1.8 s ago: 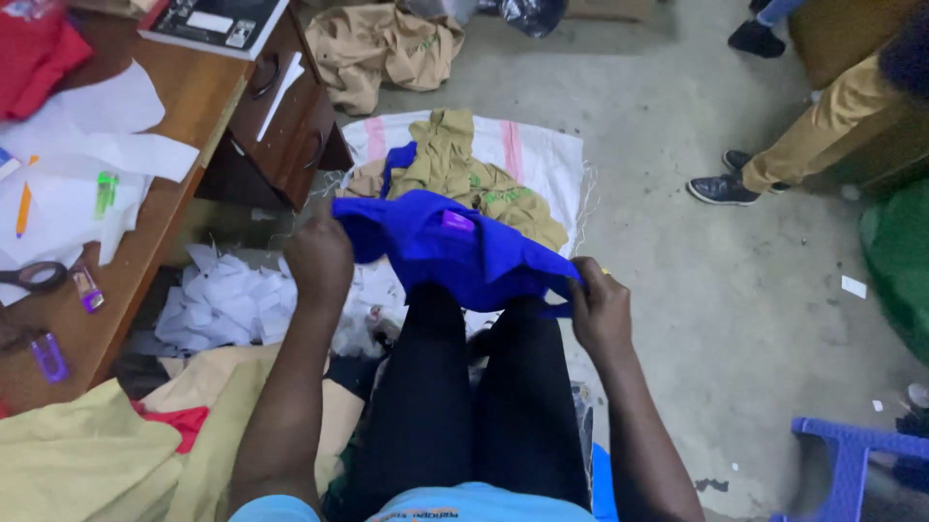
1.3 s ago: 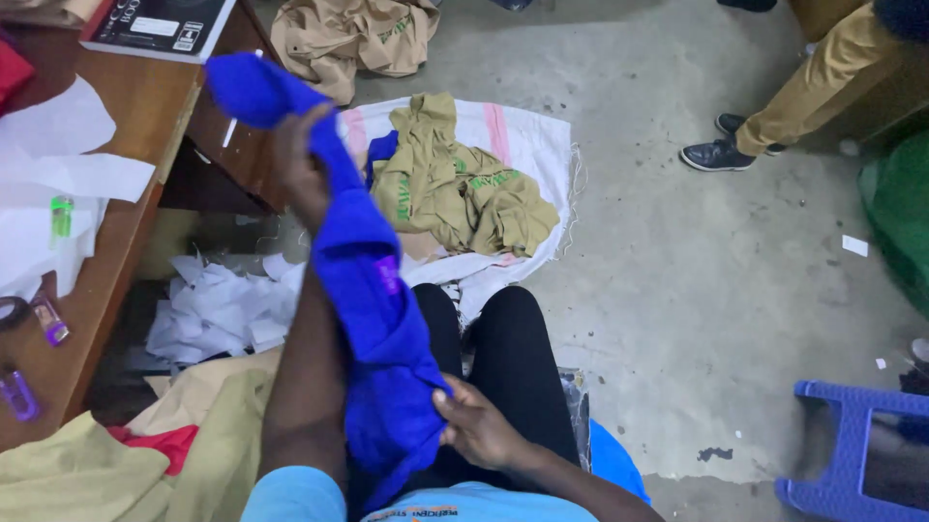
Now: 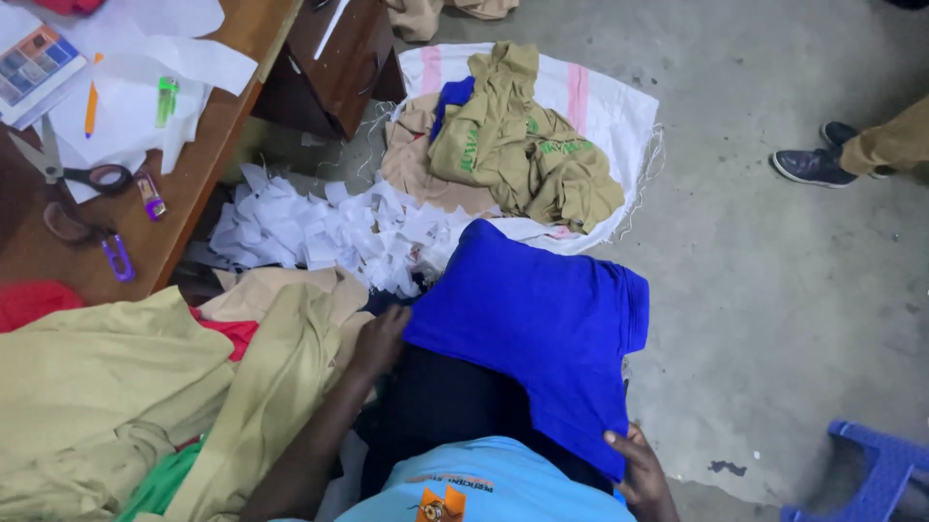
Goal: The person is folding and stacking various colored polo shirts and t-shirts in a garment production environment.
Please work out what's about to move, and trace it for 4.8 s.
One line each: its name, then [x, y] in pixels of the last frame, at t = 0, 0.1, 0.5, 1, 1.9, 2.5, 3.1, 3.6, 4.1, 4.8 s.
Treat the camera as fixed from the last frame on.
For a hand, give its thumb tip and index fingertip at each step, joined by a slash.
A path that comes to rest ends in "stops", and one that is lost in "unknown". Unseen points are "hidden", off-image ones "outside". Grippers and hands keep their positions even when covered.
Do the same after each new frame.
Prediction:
blue polo shirt: [534, 316] [530, 320] [523, 293] [513, 289] [526, 337] [531, 339] [515, 335] [506, 354] stops
left hand: [392, 333]/[411, 306] [373, 341]/[388, 317] [367, 266]/[369, 268] [378, 250]/[382, 252] [525, 312]/[525, 311] [491, 323]/[515, 320] [447, 269]/[446, 260] [398, 315]/[414, 303] [540, 362]/[565, 338] [564, 330]/[555, 325]
right hand: [604, 434]/[597, 417] [597, 445]/[585, 430] [635, 345]/[628, 337] [628, 323]/[626, 330] [618, 383]/[595, 387] [629, 343]/[638, 350] [601, 268]/[607, 255] [609, 387]/[603, 368] [609, 355]/[598, 361] [615, 342]/[617, 359]

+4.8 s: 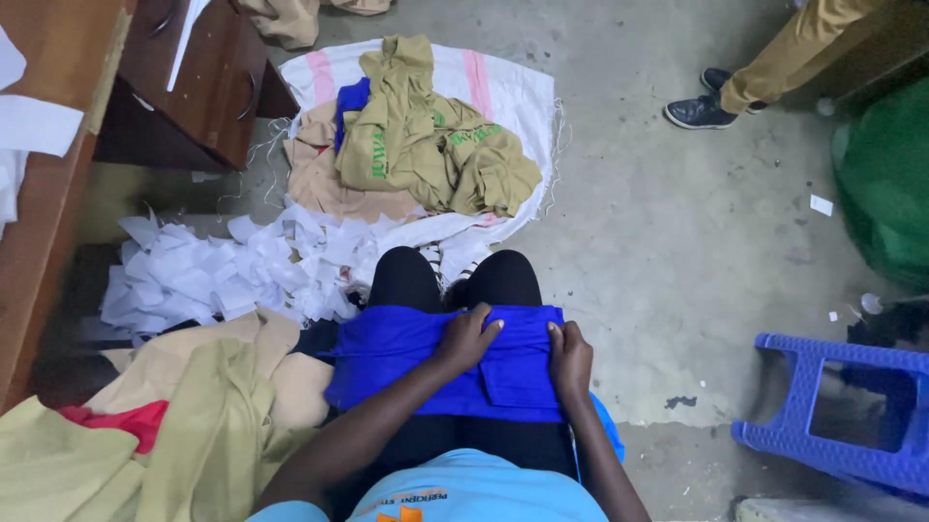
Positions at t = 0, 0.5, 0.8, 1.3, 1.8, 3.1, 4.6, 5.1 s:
blue polo shirt: [447, 362] [451, 361] [448, 360] [443, 353] [511, 359] [468, 315] [27, 39] [27, 39]
left hand: [501, 324]/[492, 321] [453, 324]/[460, 322] [342, 434]/[350, 405] [328, 367]/[330, 342] [482, 355]/[460, 283] [427, 275]/[429, 254] [18, 509]/outside outside
right hand: [552, 324]/[557, 339] [496, 331]/[504, 296] [423, 334]/[421, 300] [354, 360]/[359, 324] [476, 351]/[484, 318] [519, 321]/[501, 290] unknown

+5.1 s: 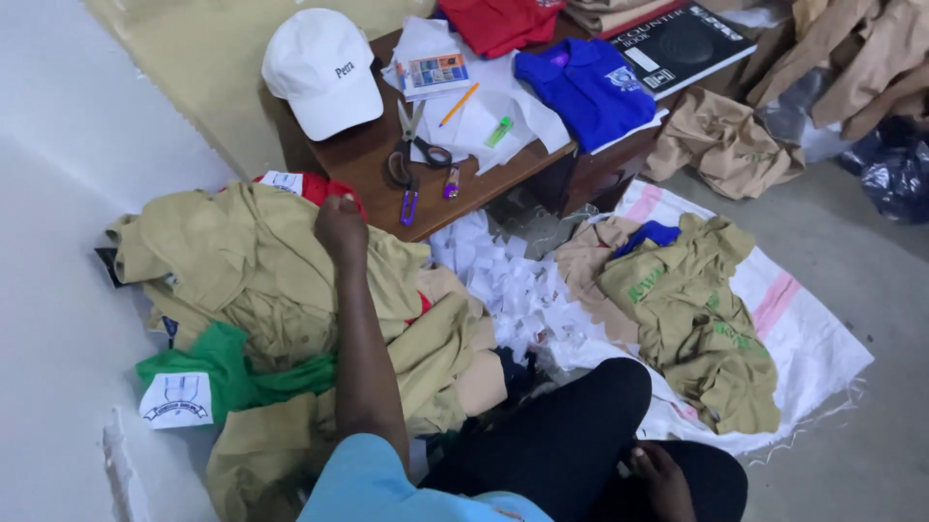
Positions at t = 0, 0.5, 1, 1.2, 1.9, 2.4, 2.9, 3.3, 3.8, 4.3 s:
red polo shirt: [316, 191] [756, 449] [620, 480] [617, 482] outside [685, 511] [667, 493] [681, 456] [690, 436] [666, 444]
left hand: [341, 194]/[346, 204] outside [548, 366]/[552, 371] [640, 509]/[622, 487] [731, 368]/[750, 380] [618, 443]/[638, 441] [714, 457]/[717, 446] [690, 498]/[715, 487] [671, 502]/[690, 472] [554, 282]/[552, 277]
right hand: [636, 444]/[631, 437] [715, 459]/[707, 441] outside outside outside outside [768, 489]/[746, 479] [790, 472]/[780, 473] [805, 456]/[798, 447] [783, 471]/[776, 460]

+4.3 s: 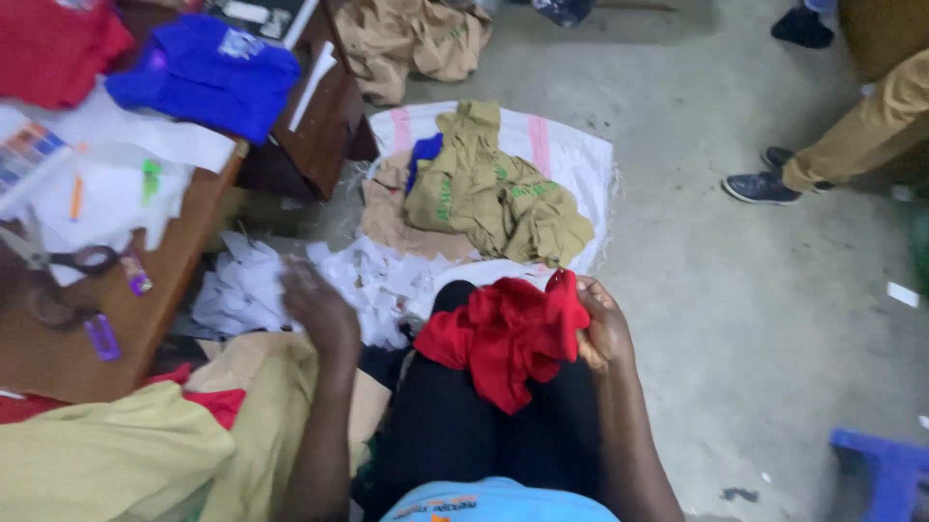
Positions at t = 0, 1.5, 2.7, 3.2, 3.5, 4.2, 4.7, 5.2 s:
red polo shirt: [504, 334] [497, 357] [498, 353] [497, 346] stops
left hand: [335, 274]/[334, 270] [400, 392]/[411, 396] [459, 347]/[456, 351] [487, 365]/[484, 357] [490, 377]/[488, 367] [495, 373]/[491, 359] [489, 363]/[489, 355] [487, 358]/[490, 356]
right hand: [582, 284]/[575, 280] [557, 426]/[560, 425] [548, 380]/[539, 363] [499, 375]/[493, 367] [503, 379]/[494, 375] [493, 366]/[488, 348] [491, 365]/[490, 348] [487, 364]/[481, 355]

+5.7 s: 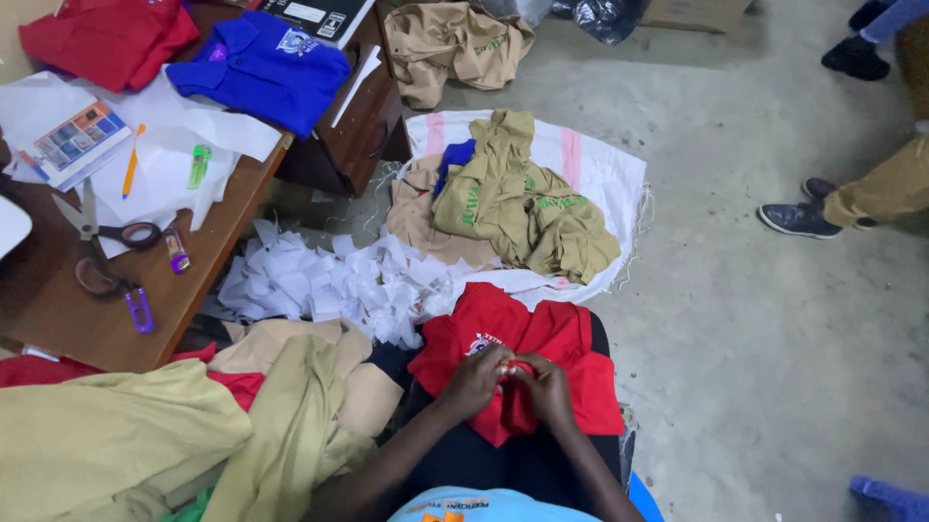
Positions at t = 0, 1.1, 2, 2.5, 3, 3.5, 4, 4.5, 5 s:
red polo shirt: [520, 355] [510, 369] [518, 365] [517, 359] [520, 361] [517, 349] [533, 276] [426, 240] [527, 353]
left hand: [502, 369]/[509, 368] [467, 407]/[466, 404] [459, 346]/[471, 354] [486, 416]/[497, 398] [485, 415]/[495, 401] [455, 377]/[455, 361] [433, 239]/[436, 234] [304, 160]/[304, 152] [594, 270]/[610, 266]
right hand: [510, 373]/[510, 363] [562, 395]/[566, 388] [486, 459]/[474, 437] [532, 419]/[525, 415] [547, 440]/[555, 430] [577, 402]/[586, 392] [658, 292]/[652, 280] [512, 344]/[503, 333] [604, 452]/[597, 443]

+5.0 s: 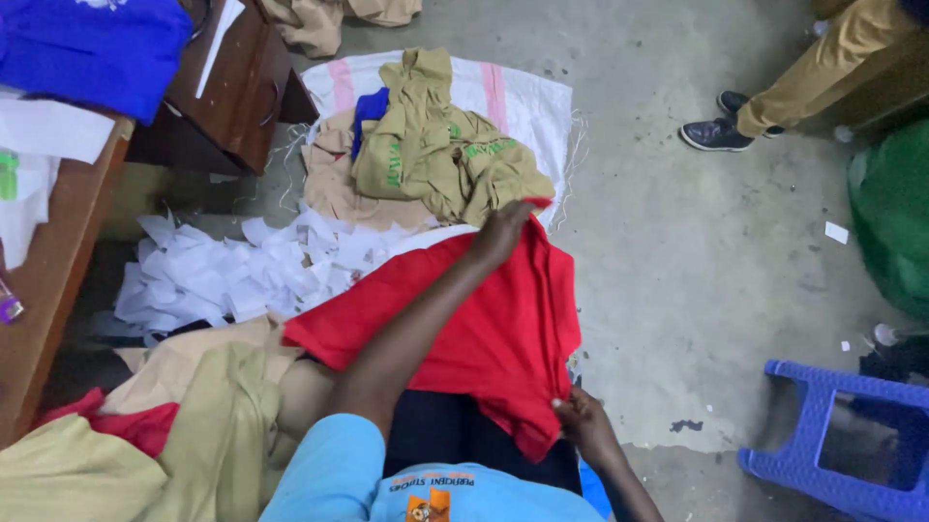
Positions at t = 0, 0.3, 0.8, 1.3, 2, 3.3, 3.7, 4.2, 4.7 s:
red polo shirt: [462, 319] [476, 331] [472, 329] [461, 354] [496, 347] [471, 334] [469, 352] [465, 359] [466, 351]
left hand: [520, 221]/[535, 214] [513, 315]/[525, 298] [395, 367]/[401, 354] [313, 427]/[314, 426] [541, 266]/[555, 259] [377, 375]/[381, 383] [361, 406]/[368, 412] [337, 413]/[353, 417] [396, 250]/[391, 257]
right hand: [548, 403]/[542, 394] [574, 424]/[575, 399] [568, 376]/[564, 391] [579, 381]/[580, 409] [571, 358]/[563, 356] [560, 394]/[544, 382] [578, 410]/[556, 395] [590, 434]/[577, 440] [545, 262]/[549, 273]

